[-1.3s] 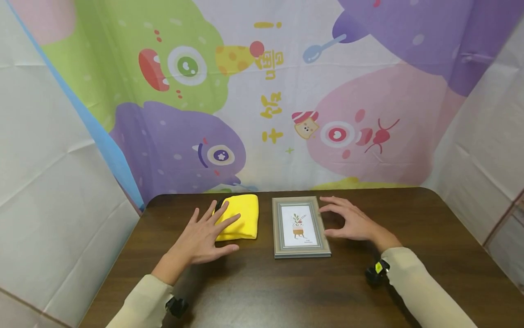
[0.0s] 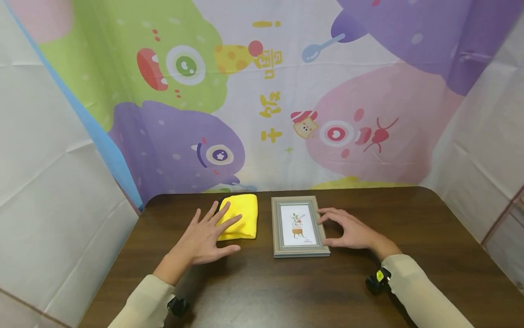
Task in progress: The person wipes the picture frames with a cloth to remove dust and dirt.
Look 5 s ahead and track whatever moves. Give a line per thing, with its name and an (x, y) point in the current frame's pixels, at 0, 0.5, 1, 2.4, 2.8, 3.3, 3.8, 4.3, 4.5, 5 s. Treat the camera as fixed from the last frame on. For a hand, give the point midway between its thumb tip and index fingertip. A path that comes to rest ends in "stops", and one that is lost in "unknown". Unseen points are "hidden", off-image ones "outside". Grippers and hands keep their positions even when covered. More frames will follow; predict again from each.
yellow cleaning cloth: (237, 217) (237, 217) (237, 217) (239, 214) (240, 213) (240, 213) (242, 207) (254, 201) (257, 199) (266, 196)
left hand: (238, 227) (238, 227) (241, 221) (241, 221) (239, 220) (238, 214) (236, 207) (247, 200) (250, 199) (258, 195)

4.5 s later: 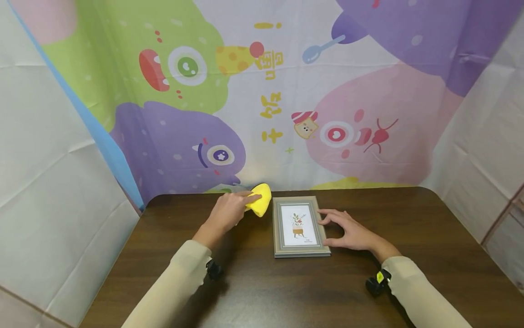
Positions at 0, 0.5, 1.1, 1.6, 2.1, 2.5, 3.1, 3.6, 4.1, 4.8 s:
yellow cleaning cloth: (258, 200) (266, 196) (281, 195) (295, 194) (306, 194) (307, 195) (304, 198) (304, 198) (299, 198) (283, 198)
left hand: (251, 199) (258, 195) (273, 193) (286, 192) (296, 193) (299, 194) (299, 202) (300, 202) (296, 201) (277, 202)

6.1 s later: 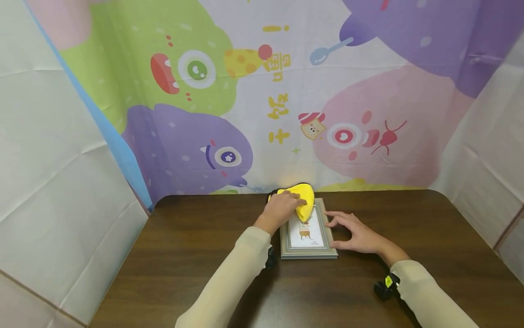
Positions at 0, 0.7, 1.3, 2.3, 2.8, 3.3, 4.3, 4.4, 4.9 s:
yellow cleaning cloth: (299, 200) (308, 199) (303, 200) (286, 200) (293, 200) (302, 200) (313, 195) stops
left hand: (296, 203) (306, 203) (300, 203) (282, 204) (290, 204) (301, 204) (308, 194) stops

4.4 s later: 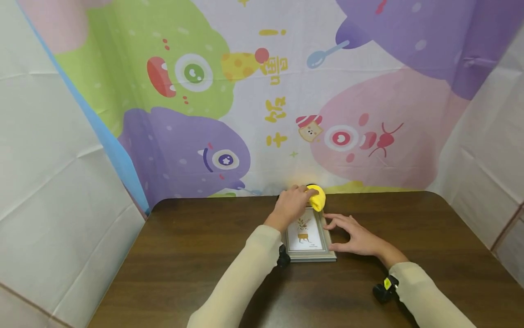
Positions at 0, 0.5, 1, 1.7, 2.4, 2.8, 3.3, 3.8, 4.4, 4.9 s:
yellow cleaning cloth: (314, 197) (315, 198) (314, 197) (313, 198) (300, 197) (292, 197) (294, 198) (306, 198) (318, 197) (317, 198)
left hand: (307, 196) (308, 196) (308, 196) (307, 197) (293, 196) (283, 197) (287, 197) (299, 196) (311, 199) (311, 199)

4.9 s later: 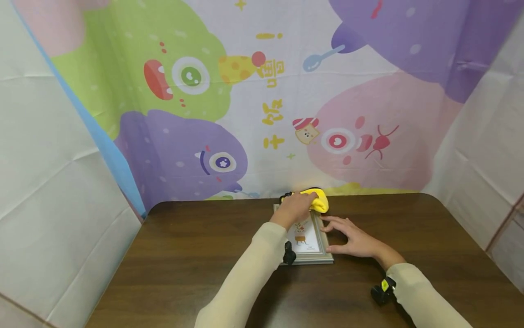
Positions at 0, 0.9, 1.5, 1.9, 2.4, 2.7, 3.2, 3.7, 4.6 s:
yellow cleaning cloth: (314, 200) (303, 200) (293, 201) (294, 201) (300, 200) (306, 200) (311, 200) (313, 197) (294, 198)
left hand: (308, 201) (296, 200) (286, 200) (288, 200) (295, 199) (300, 201) (305, 202) (303, 195) (284, 196)

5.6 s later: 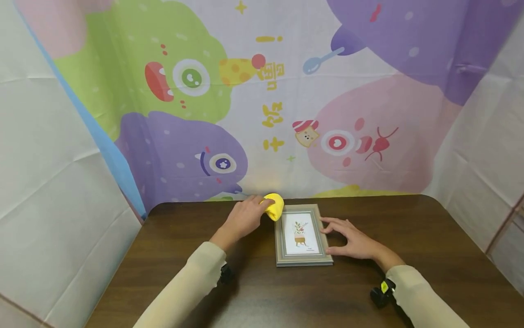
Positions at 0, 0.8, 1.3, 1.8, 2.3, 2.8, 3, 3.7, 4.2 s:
yellow cleaning cloth: (272, 206) (270, 212) (270, 215) (270, 224) (271, 236) (271, 244) (271, 246) (272, 242) (272, 230)
left hand: (264, 205) (271, 216) (271, 220) (272, 231) (273, 243) (274, 250) (274, 251) (274, 247) (274, 236)

